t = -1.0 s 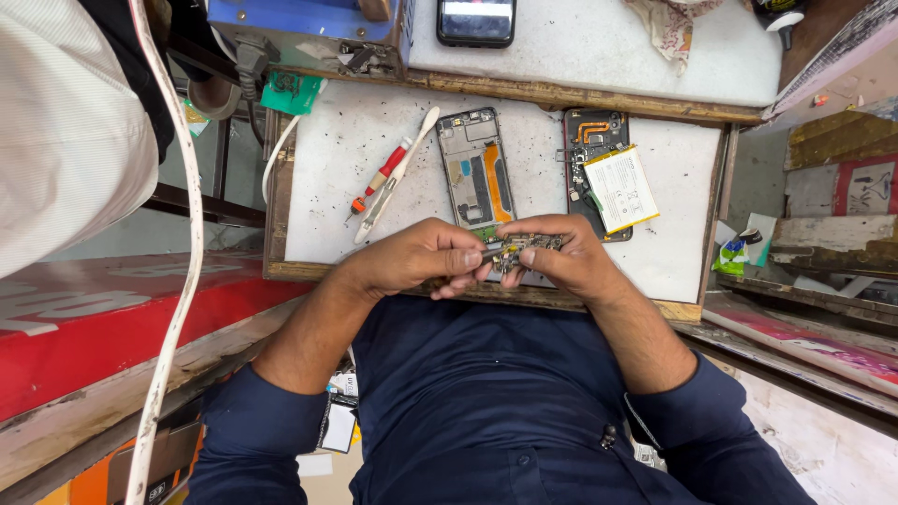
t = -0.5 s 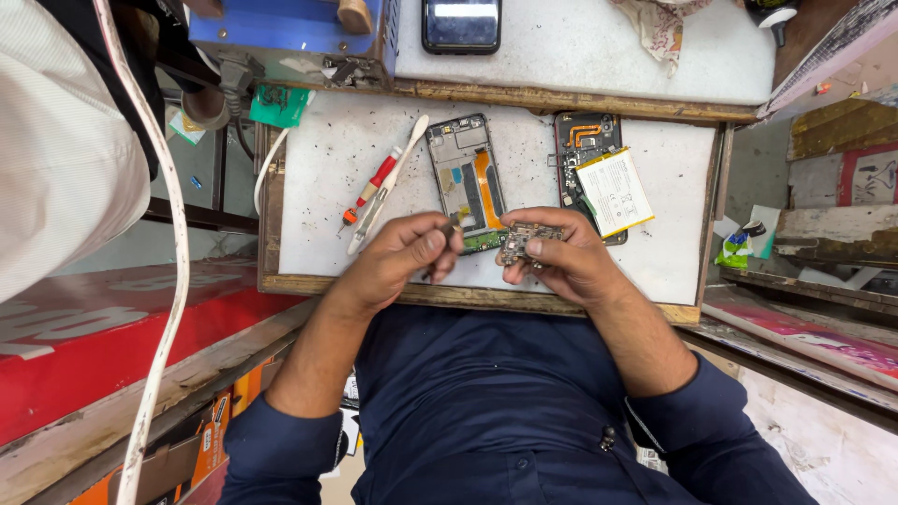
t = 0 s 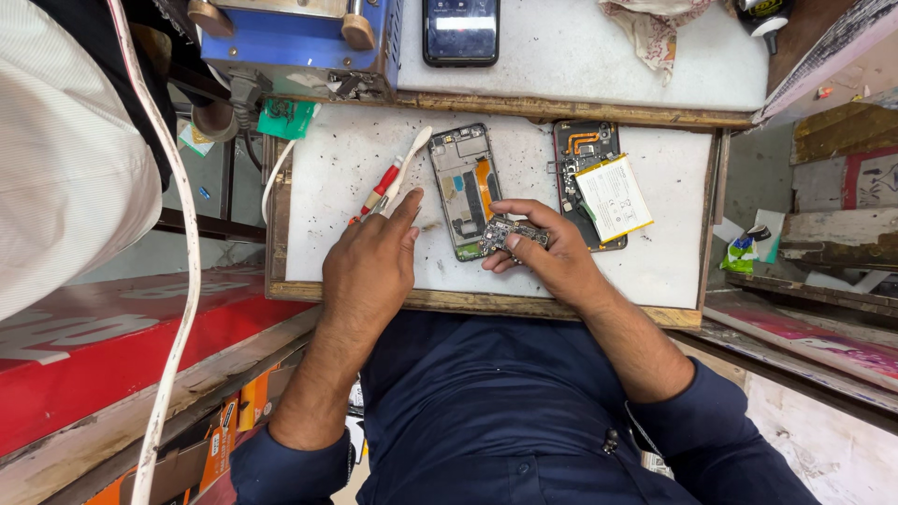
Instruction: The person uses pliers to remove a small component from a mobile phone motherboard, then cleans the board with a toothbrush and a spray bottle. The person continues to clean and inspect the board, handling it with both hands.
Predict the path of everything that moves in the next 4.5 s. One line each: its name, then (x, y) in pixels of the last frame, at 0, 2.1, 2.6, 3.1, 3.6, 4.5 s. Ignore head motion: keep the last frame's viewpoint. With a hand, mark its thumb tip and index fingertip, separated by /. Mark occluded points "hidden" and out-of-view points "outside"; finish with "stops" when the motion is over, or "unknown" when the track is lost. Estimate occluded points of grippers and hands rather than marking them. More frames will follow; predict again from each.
phone motherboard: (511, 236) (448, 232) (474, 240) (481, 239) (537, 187) (543, 215)
yellow-handled pliers: hidden (391, 236) (414, 241) (419, 232) (349, 164) (327, 194)
left hand: (414, 237)/(414, 194) (423, 242)/(411, 223) (443, 243)/(440, 229) (428, 241)/(437, 227) (362, 189)/(352, 170) (392, 208)/(373, 193)
right hand: (508, 239)/(495, 206) outside (480, 240)/(465, 219) (486, 248)/(475, 226) (540, 206)/(534, 163) (586, 159)/(525, 164)

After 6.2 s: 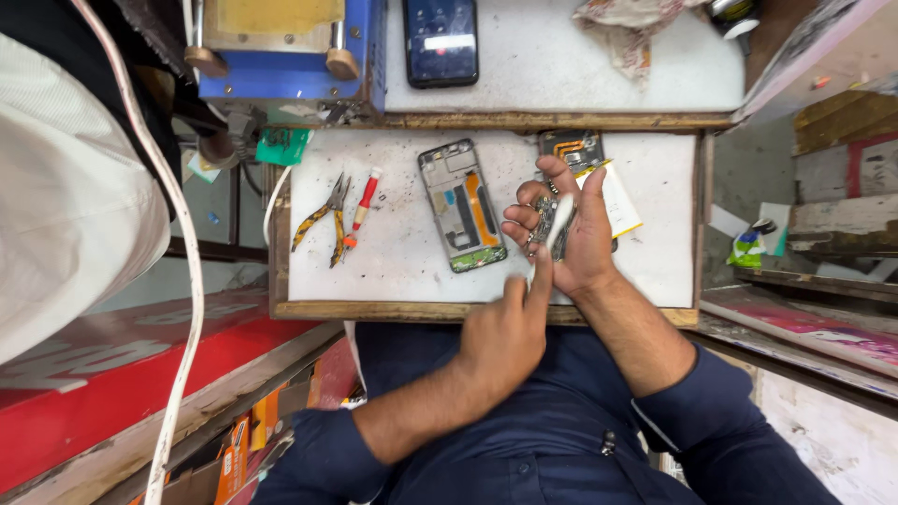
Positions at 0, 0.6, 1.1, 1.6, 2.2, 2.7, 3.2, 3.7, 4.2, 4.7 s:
phone motherboard: (551, 226) (550, 221) (557, 225) (560, 220) (501, 214) (503, 230) (504, 233) (503, 233) (528, 221) (522, 226)
white toothbrush: (554, 234) (540, 223) (530, 230) (513, 271) (420, 191) (418, 199) (423, 206) (418, 202) (384, 178) (381, 174)
left hand: (524, 310)/(537, 258) (514, 293)/(528, 242) (505, 290)/(521, 244) (500, 310)/(499, 268) (468, 214)/(453, 201) (464, 230)/(457, 213) (473, 239)/(462, 222) (462, 235)/(458, 220) (387, 226)/(370, 189) (386, 214)/(368, 188)
right hand: (606, 167)/(544, 163) (602, 167)/(543, 160) (617, 169)/(555, 156) (610, 169)/(567, 147) (539, 217)/(510, 167) (534, 240)/(516, 182) (537, 243)/(524, 186) (532, 245)/(512, 185) (540, 198)/(513, 181) (543, 200)/(510, 196)

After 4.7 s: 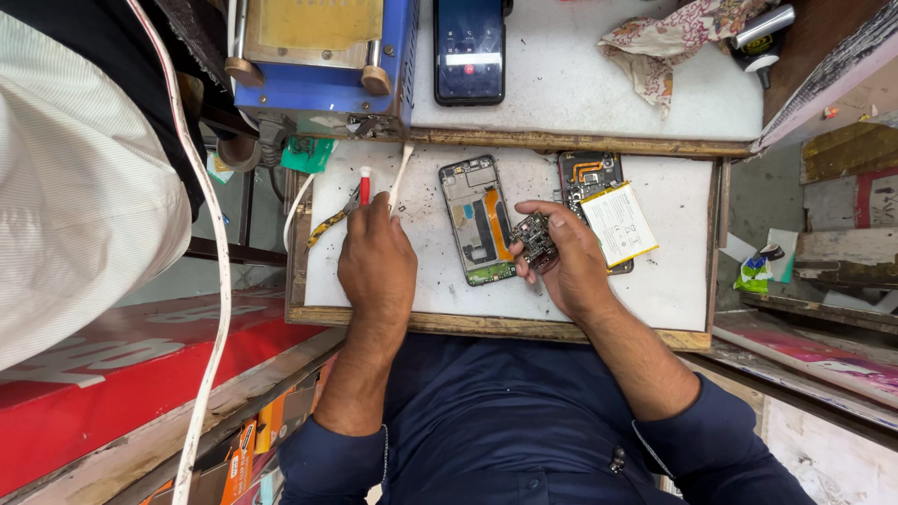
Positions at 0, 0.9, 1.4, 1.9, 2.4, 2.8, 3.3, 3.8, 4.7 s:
phone motherboard: (533, 241) (502, 247) (498, 247) (492, 244) (494, 242) (490, 237) (538, 237) (526, 235) (471, 255)
white toothbrush: (397, 184) (384, 212) stops
left hand: (399, 222)/(383, 197) (499, 281)/(482, 230) (495, 277)/(475, 228) (486, 274)/(470, 230) (485, 267)/(472, 219) (484, 261)/(470, 218) (409, 228)/(399, 202) (462, 243)/(457, 216) (460, 248)/(459, 230)
right hand: (556, 217)/(523, 211) (518, 250)/(509, 216) (527, 252)/(519, 209) (515, 262)/(512, 209) (525, 233)/(515, 242) (522, 239)/(520, 198) (545, 217)/(530, 203) (537, 220)/(511, 199) (559, 170)/(553, 146)

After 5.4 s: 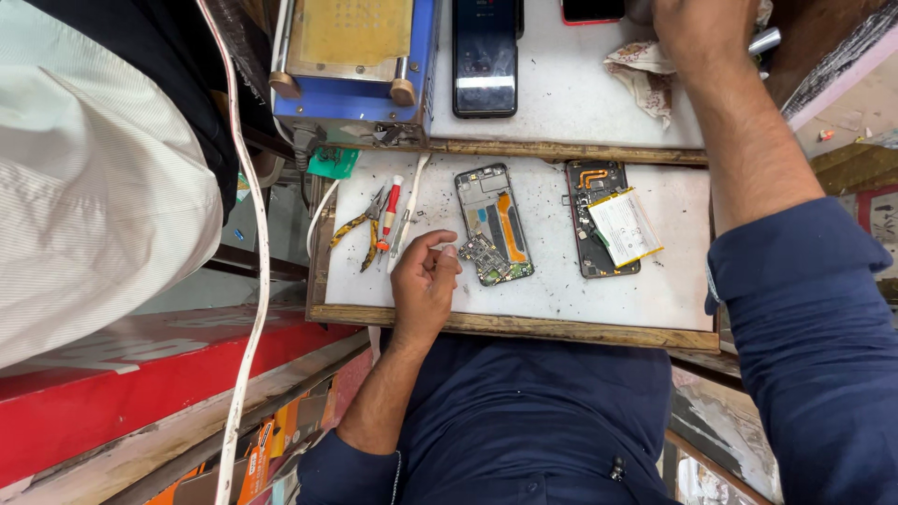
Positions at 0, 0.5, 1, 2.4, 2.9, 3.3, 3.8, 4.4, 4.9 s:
phone motherboard: (481, 257) (481, 257) (481, 257) (481, 257) (490, 262) (510, 255) (565, 231) (546, 222) (541, 224)
white toothbrush: (408, 212) (408, 212) (408, 212) (408, 212) (408, 212) (408, 212) (408, 212) (425, 203) (471, 231)
clear spray bottle: hidden (538, 208) (447, 325) (448, 298) (448, 244) (582, 54) (552, 85) stops
left hand: (453, 251)/(454, 237) (496, 299)/(468, 252) (458, 331)/(431, 250) (467, 304)/(444, 258) (482, 246)/(444, 193) (613, 82)/outside (363, 228)/(352, 211) (418, 222)/(397, 213) (458, 262)/(446, 223)

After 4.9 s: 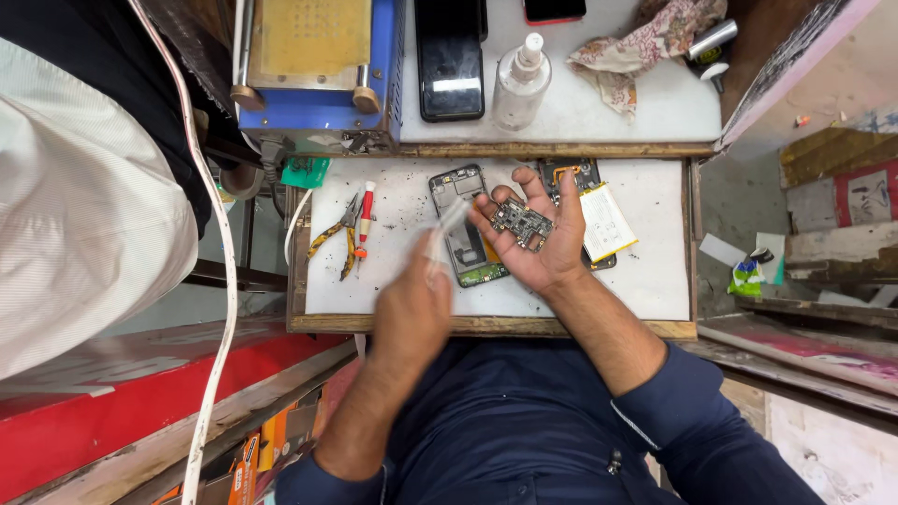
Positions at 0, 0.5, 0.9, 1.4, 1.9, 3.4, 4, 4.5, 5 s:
white toothbrush: (441, 236) (505, 257) (492, 239) (499, 251) (505, 258) (530, 260) (528, 248) (541, 255) (491, 238)
left hand: (442, 265)/(428, 227) (497, 288)/(520, 241) (505, 281)/(527, 228) (499, 283)/(523, 235) (491, 282)/(518, 243) (505, 283)/(527, 232) (506, 288)/(526, 238) (509, 294)/(528, 242) (495, 292)/(514, 244)
right hand: (573, 169)/(520, 179) (583, 172)/(525, 183) (582, 175)/(523, 184) (587, 175)/(526, 181) (587, 175)/(527, 182) (583, 181)/(519, 186) (585, 186)/(518, 189) (589, 186)/(517, 182) (592, 183)/(525, 178)

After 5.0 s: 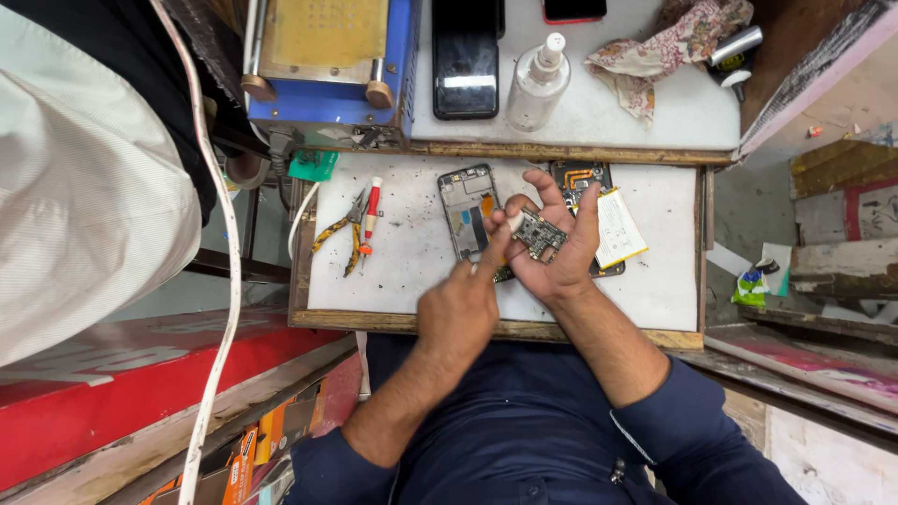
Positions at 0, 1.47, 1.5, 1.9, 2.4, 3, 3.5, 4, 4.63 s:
phone motherboard: (537, 234) (503, 237) (504, 238) (524, 260) (529, 256) (518, 252) (530, 238) (516, 239) (550, 223)
white toothbrush: (500, 240) (544, 257) (543, 258) (510, 248) (540, 260) (401, 247) (415, 280) (483, 240) (508, 264)
left hand: (498, 292)/(520, 245) (518, 262)/(530, 240) (515, 260)/(527, 240) (517, 257)/(517, 234) (516, 245)/(518, 239) (416, 262)/(416, 258) (437, 287)/(432, 281) (508, 263)/(507, 264) (494, 293)/(527, 250)
right hand: (602, 186)/(534, 178) (570, 202)/(489, 188) (570, 202)/(489, 188) (567, 199)/(491, 190) (569, 200)/(488, 191) (581, 195)/(500, 190) (583, 189)/(533, 180) (582, 190)/(527, 172) (576, 187)/(556, 198)

